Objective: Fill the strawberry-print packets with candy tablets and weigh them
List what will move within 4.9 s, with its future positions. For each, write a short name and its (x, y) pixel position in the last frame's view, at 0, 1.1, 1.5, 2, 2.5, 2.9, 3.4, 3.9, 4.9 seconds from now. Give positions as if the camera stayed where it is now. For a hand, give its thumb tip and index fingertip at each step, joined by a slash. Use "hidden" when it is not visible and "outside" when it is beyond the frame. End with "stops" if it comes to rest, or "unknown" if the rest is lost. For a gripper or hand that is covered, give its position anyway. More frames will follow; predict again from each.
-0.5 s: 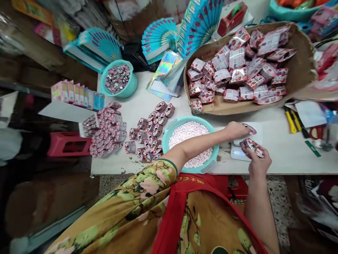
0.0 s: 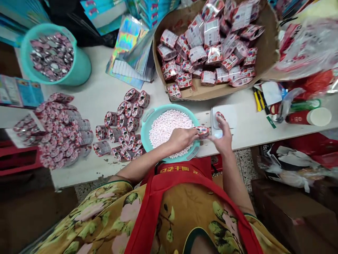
strawberry-print packet: (202, 132) (190, 139) (183, 128) (102, 97) (112, 103) (95, 121) stops
strawberry-print packet: (220, 118) (192, 117) (192, 117) (201, 120) (199, 117) (198, 119) (223, 117) (220, 119) (106, 105)
left hand: (198, 136)/(196, 136) (182, 120)/(184, 131) (176, 137)/(183, 126) (107, 104)/(99, 98) (122, 104)/(119, 102) (141, 105)/(140, 103) (205, 118)/(207, 117) (205, 115)/(206, 117) (216, 125)/(214, 125)
right hand: (207, 133)/(216, 120) (188, 145)/(192, 136) (177, 135)/(180, 125) (200, 126)/(205, 123) (197, 120)/(201, 121) (201, 122)/(199, 122) (228, 120)/(224, 120) (228, 122)/(223, 121) (225, 152)/(223, 150)

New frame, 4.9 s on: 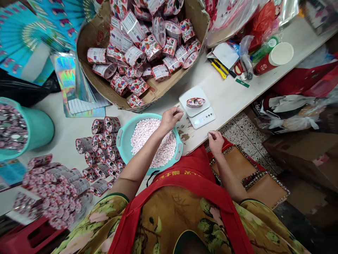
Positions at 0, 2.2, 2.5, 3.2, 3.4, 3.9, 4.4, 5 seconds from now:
strawberry-print packet: hidden (139, 91) (165, 136) (149, 145) (148, 145) (148, 142) (148, 140) (150, 138)
left hand: (183, 114)/(183, 114) (148, 132)/(144, 131) (151, 133)/(151, 134) (126, 138)/(133, 139) (127, 135)/(131, 136) (124, 131)/(130, 136) (121, 130)/(131, 135) (123, 126)/(133, 134)
right hand: (209, 134)/(208, 133) (135, 103)/(140, 90) (161, 138)/(167, 128) (149, 152)/(150, 145) (148, 150)/(147, 143) (147, 148)/(147, 140) (147, 147)/(146, 139) (148, 146)/(146, 137)

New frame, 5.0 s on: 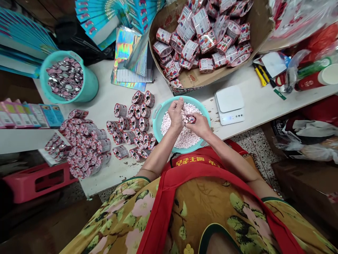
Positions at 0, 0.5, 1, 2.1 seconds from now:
strawberry-print packet: (190, 119) (193, 122) (195, 126) (192, 128)
left hand: (183, 98)/(183, 109) (178, 100)/(181, 108) (194, 124)/(195, 121) (187, 116)/(189, 120)
right hand: (186, 125)/(186, 118) (189, 128)/(190, 120) (192, 130)/(192, 123) (192, 135)/(193, 127)

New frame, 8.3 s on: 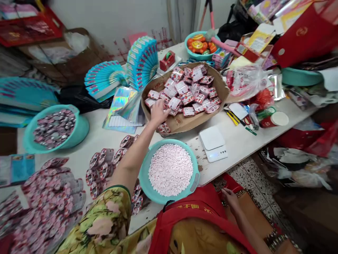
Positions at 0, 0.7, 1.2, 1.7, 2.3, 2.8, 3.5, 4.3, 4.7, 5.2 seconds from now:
strawberry-print packet: (164, 107) (191, 172) (203, 178) (192, 171) (171, 171) (172, 167) (175, 164) (178, 165) (179, 168) (186, 174)
left hand: (167, 110)/(161, 99) (196, 175)/(195, 164) (185, 161)/(178, 154) (167, 163)/(166, 166) (161, 163)/(161, 166) (163, 155)/(164, 161) (167, 152)/(169, 158) (169, 153)/(170, 160) (164, 153)/(169, 160) unknown
right hand: (222, 190)/(222, 191) (197, 182)/(198, 163) (204, 189)/(205, 176) (186, 179)/(188, 169) (170, 180)/(171, 173) (170, 176)/(173, 168) (174, 174)/(175, 165) (173, 172)/(174, 165) (172, 176)/(173, 166) (180, 184)/(182, 174)

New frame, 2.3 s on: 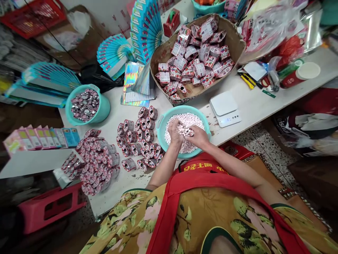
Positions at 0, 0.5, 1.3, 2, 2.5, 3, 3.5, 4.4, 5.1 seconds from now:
strawberry-print packet: (186, 132) (187, 128) (190, 125) (193, 123) (194, 127) (201, 132) (223, 112) (226, 101) (226, 101)
strawberry-print packet: hidden hidden hidden hidden hidden hidden (186, 78) hidden (223, 134)
left hand: (178, 118)/(178, 122) (180, 109)/(180, 117) (183, 105)/(185, 114) (185, 101)/(186, 112) (181, 102)/(185, 113) unknown
right hand: (186, 136)/(187, 131) (186, 132)/(188, 126) (190, 129)/(190, 123) (189, 126)/(189, 121) (188, 129)/(188, 123) (195, 136)/(197, 130) (219, 113)/(222, 108) (233, 120)/(235, 115) (222, 137)/(223, 132)

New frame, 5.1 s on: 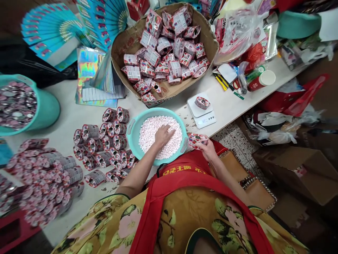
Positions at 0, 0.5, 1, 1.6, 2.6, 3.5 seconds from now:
strawberry-print packet: (198, 140) (184, 135) (170, 136) (162, 131) (158, 131) (168, 128)
left hand: (174, 130)/(171, 129) (149, 122)/(155, 124) (146, 117)/(153, 124) (148, 115)/(149, 122) (139, 113)/(145, 121) (157, 115)/(157, 120)
right hand: (196, 144)/(198, 137) (180, 139)/(183, 131) (167, 140)/(167, 132) (159, 137)/(159, 129) (157, 135)/(155, 129) (163, 134)/(163, 127)

